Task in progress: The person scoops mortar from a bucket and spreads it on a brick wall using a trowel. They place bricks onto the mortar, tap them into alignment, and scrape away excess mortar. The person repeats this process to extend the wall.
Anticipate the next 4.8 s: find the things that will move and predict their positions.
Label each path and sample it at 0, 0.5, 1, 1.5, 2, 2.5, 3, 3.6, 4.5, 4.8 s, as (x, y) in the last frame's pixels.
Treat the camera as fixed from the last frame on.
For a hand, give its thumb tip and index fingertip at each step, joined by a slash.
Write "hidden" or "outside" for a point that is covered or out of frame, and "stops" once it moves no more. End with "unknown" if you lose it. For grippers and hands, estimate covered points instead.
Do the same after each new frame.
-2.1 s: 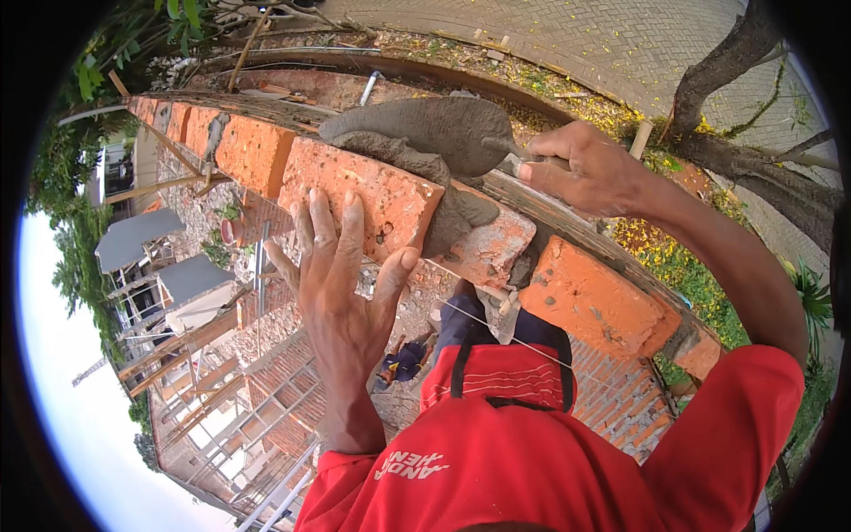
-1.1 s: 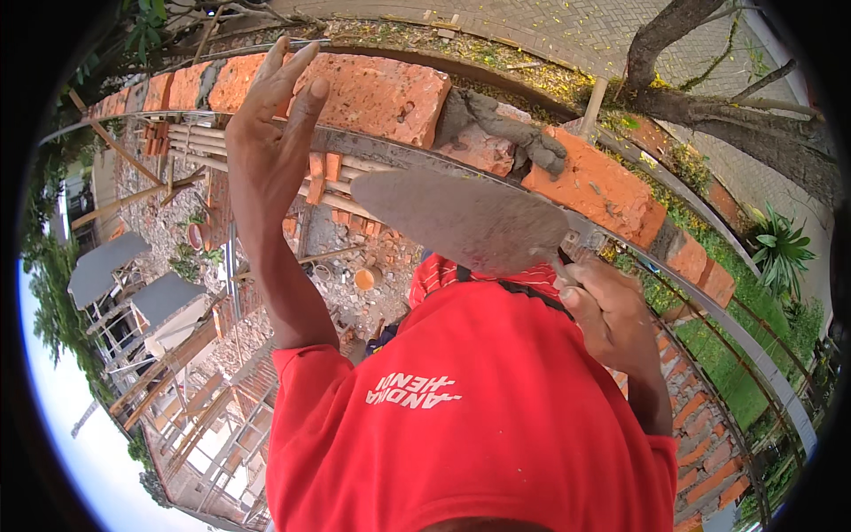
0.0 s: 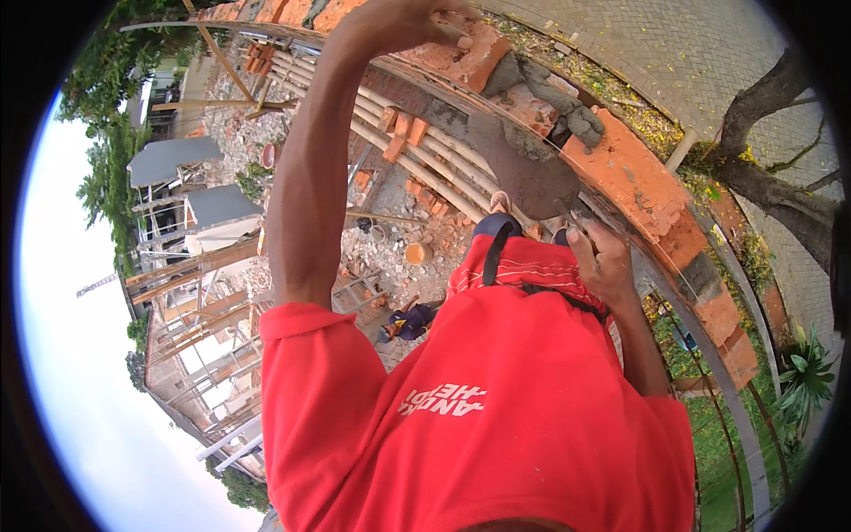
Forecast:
steel trowel with wooden handle: (529, 173) (582, 167) (433, 108) (513, 177) (435, 110) (509, 173) (455, 135) (498, 126) (464, 152) (479, 167)
left hand: (456, 45)/(465, 20) (456, 31)/(457, 3) (454, 46)/(473, 13) (440, 46)/(467, 18) (434, 44)/(459, 16) (435, 42)/(459, 17) (456, 37)/(480, 15) (445, 40)/(467, 15) (342, 154)/(334, 138) (374, 268)/(372, 263)
right hand: (573, 232)/(575, 233) (607, 265)/(581, 280) (434, 153)/(439, 156) (496, 186)/(499, 195) (431, 147)/(439, 155) (518, 197)/(517, 201) (461, 158)/(470, 171) (521, 187)/(524, 194) (517, 218)/(527, 217) (561, 229)/(570, 221)

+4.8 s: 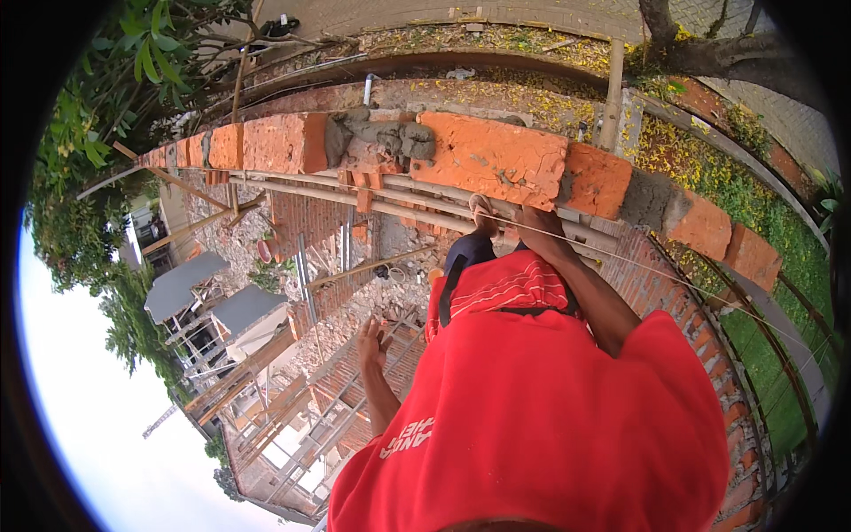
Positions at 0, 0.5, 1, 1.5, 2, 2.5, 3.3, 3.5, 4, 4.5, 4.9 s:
steel trowel with wooden handle: (381, 214) (407, 233) (441, 257) (338, 81) (367, 88) (562, 127) (638, 162) (647, 151) (714, 55) (573, 354) (592, 309)
left hand: (374, 322)/(373, 317) (418, 379)/(418, 376) (419, 346)/(421, 343) (426, 361)/(429, 359) (445, 395)/(447, 393) (432, 345)/(436, 343) (427, 276)/(431, 275) (444, 234)/(447, 232) (435, 186)/(439, 183) (379, 182)/(384, 178) (375, 210)/(378, 204)
right hand: (511, 216)/(518, 203) (560, 243)/(564, 234) (525, 347)/(538, 296) (429, 78)/(442, 63) (406, 92)/(416, 80) (616, 118)/(616, 101) (683, 168)/(686, 160) (717, 165)/(718, 157) (725, 312)/(764, 308) (522, 350)/(519, 355) (556, 328)/(554, 337)

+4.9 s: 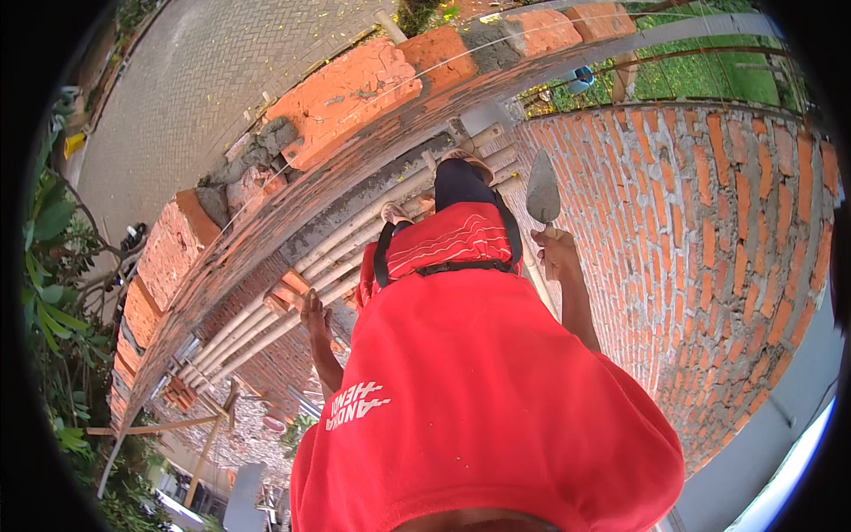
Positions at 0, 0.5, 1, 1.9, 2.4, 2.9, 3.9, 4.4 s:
steel trowel with wooden handle: (543, 192) (500, 128) (452, 151) (380, 225) (378, 232) (419, 220) (409, 215) (405, 215)
left hand: (314, 295)/(313, 290) (458, 321)/(456, 320) (549, 306)/(548, 305) (519, 296)/(522, 299) (435, 302)/(434, 306) (425, 256)/(423, 259) (467, 243)/(472, 246) (468, 229)/(473, 231)
right hand: (533, 234)/(540, 241) (528, 142)/(533, 132) (488, 148)/(494, 132) (409, 219)/(412, 211) (384, 206)/(379, 204) (406, 195)/(404, 198) (409, 195)/(399, 190) (407, 196)/(399, 191)

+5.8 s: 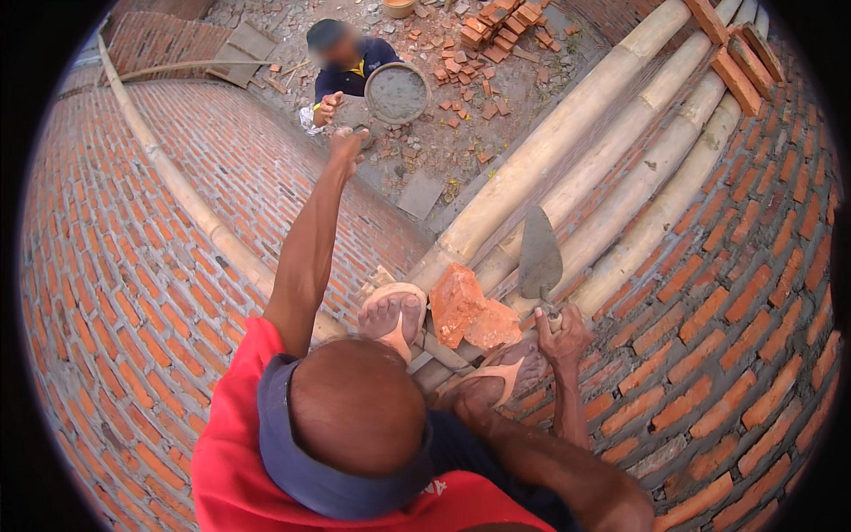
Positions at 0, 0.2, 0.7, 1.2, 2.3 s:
steel trowel with wooden handle: (539, 255) (539, 259) (542, 263) (548, 252) (582, 295)
bucket of mortar: (396, 93) (396, 93) (379, 117) (384, 127) (548, 269)
left hand: (369, 131)/(355, 129) (387, 135)/(370, 125) (423, 156)/(408, 149) (366, 103)/(354, 136) (402, 185)/(401, 162)
right hand: (540, 310)/(558, 322) (541, 311)/(558, 318) (542, 312)/(557, 319) (543, 307)/(556, 313) (601, 384)/(625, 350)

